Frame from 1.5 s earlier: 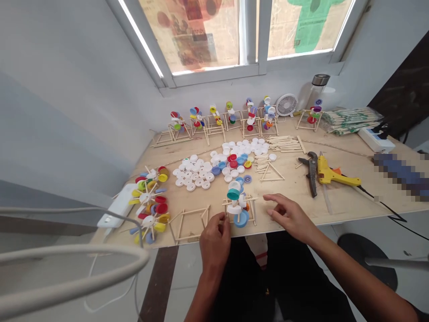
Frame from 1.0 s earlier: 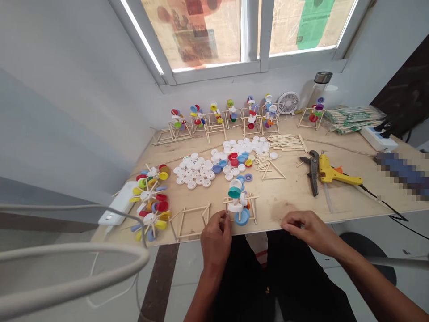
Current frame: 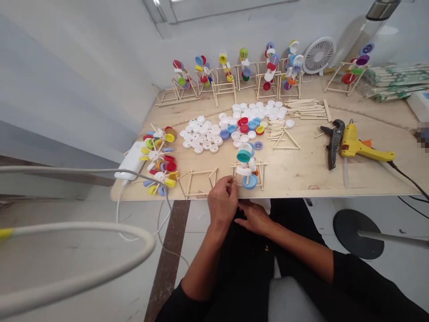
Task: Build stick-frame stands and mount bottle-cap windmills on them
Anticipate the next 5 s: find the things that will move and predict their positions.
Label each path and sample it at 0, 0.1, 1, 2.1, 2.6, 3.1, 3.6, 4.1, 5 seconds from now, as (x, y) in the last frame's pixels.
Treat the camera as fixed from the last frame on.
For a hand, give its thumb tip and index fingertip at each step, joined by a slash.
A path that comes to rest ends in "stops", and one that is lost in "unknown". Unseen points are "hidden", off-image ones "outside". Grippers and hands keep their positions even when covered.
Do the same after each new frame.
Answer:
teal, blue and white bottle-cap windmill: (247, 165) (247, 165) (247, 165) (247, 165) (247, 165) (247, 165) (247, 165) (247, 171) (240, 112)
wooden stick-frame stand: (249, 175) (249, 176) (248, 176) (248, 177) (249, 178) (248, 178) (249, 176) (249, 177) (243, 131)
left hand: (234, 183)/(234, 180) (234, 184)/(235, 180) (233, 183)/(235, 181) (234, 184)/(235, 181) (235, 183)/(235, 178) (232, 181)/(237, 184) (229, 180)/(237, 186) (231, 181)/(237, 186) (227, 131)/(231, 140)
right hand: (236, 223)/(233, 211) (233, 225)/(230, 212) (253, 214)/(254, 212) (258, 204)/(259, 198) (271, 216)/(264, 210) (273, 190)/(269, 183) (261, 185)/(263, 189) (263, 186)/(263, 190) (262, 138)/(266, 147)

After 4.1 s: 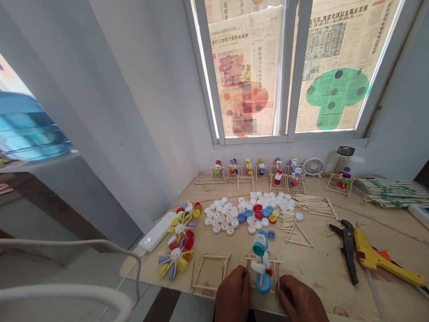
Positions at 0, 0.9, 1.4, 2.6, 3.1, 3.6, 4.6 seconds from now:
teal, blue and white bottle-cap windmill: (261, 264) (257, 209) (261, 177) (314, 167) (319, 169) (319, 170) (315, 170)
wooden stick-frame stand: (263, 273) (258, 221) (262, 190) (313, 178) (318, 180) (317, 181) (314, 179)
left hand: (245, 274)/(251, 283) (246, 220)/(249, 228) (251, 191)/(252, 196) (303, 177)/(300, 180) (311, 180)/(307, 180) stops
right hand: (279, 290)/(280, 299) (274, 229)/(277, 238) (274, 196)/(276, 202) (326, 184)/(327, 189) (330, 183)/(332, 188) (326, 186)/(328, 185) (322, 184)/(324, 184)

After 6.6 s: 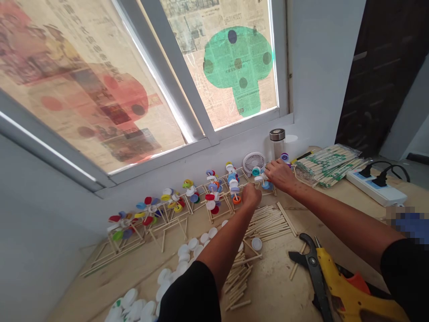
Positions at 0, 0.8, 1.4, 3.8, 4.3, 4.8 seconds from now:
teal, blue and white bottle-cap windmill: (261, 179) (260, 172) (265, 162) (255, 165) (254, 168) (254, 171)
right hand: (268, 174)/(269, 176) (269, 169)/(270, 171) (270, 163)/(270, 164) (261, 164)/(261, 167) (259, 167)/(261, 169) (258, 173)/(263, 169)

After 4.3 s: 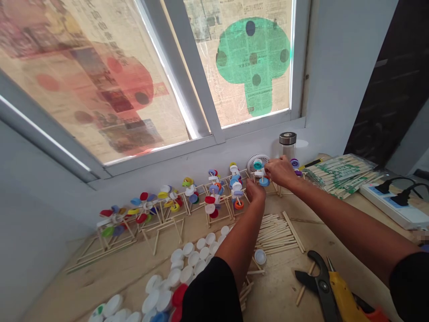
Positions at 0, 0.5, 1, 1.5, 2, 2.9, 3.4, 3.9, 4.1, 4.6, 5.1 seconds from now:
left hand: (256, 178)/(252, 179) (254, 179)/(250, 179) (258, 180)/(254, 180) (259, 187)/(252, 172) (261, 182)/(253, 175) (257, 179)/(256, 178) stops
right hand: (267, 172)/(268, 174) (264, 178)/(270, 175) (267, 178)/(270, 173) (266, 179)/(269, 174) (266, 179)/(269, 174) (265, 178)/(270, 175) (277, 159)/(276, 160) (272, 171)/(272, 170) (267, 175)/(268, 169) (266, 176)/(271, 173) (272, 173)/(275, 175)

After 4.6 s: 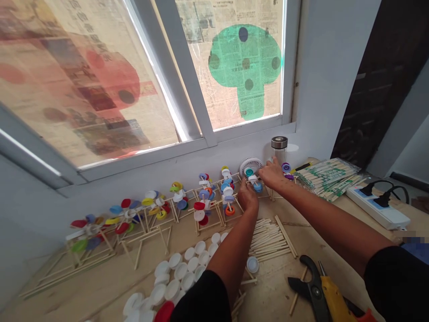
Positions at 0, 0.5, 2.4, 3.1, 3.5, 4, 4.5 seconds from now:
teal, blue and white bottle-cap windmill: (253, 180) (254, 181) (254, 180) (255, 182) (254, 182) (255, 182) (265, 195)
right hand: (258, 181)/(263, 176) (264, 177)/(266, 178) (261, 182)/(262, 175) (264, 182)/(265, 176) (270, 175)/(269, 176) (283, 168)/(276, 163) (294, 179)/(287, 178)

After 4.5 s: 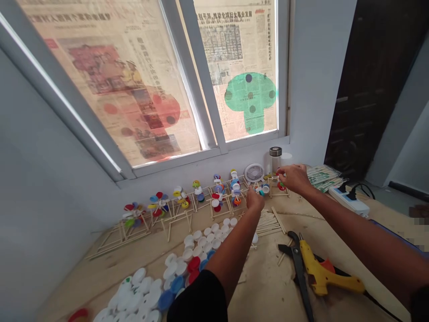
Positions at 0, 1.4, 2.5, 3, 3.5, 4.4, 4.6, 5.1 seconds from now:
teal, blue and white bottle-cap windmill: (262, 190) (262, 189) (263, 190) (265, 194) (270, 195) (277, 200) stops
left hand: (260, 191)/(255, 189) (257, 184)/(253, 182) (255, 183)/(251, 183) unknown
right hand: (280, 175)/(277, 175) (259, 194)/(262, 185) (264, 192)/(263, 181) (270, 197)/(266, 186) (276, 199)/(270, 187) (279, 202)/(272, 188) (280, 200)/(275, 185) (285, 211)/(285, 206)

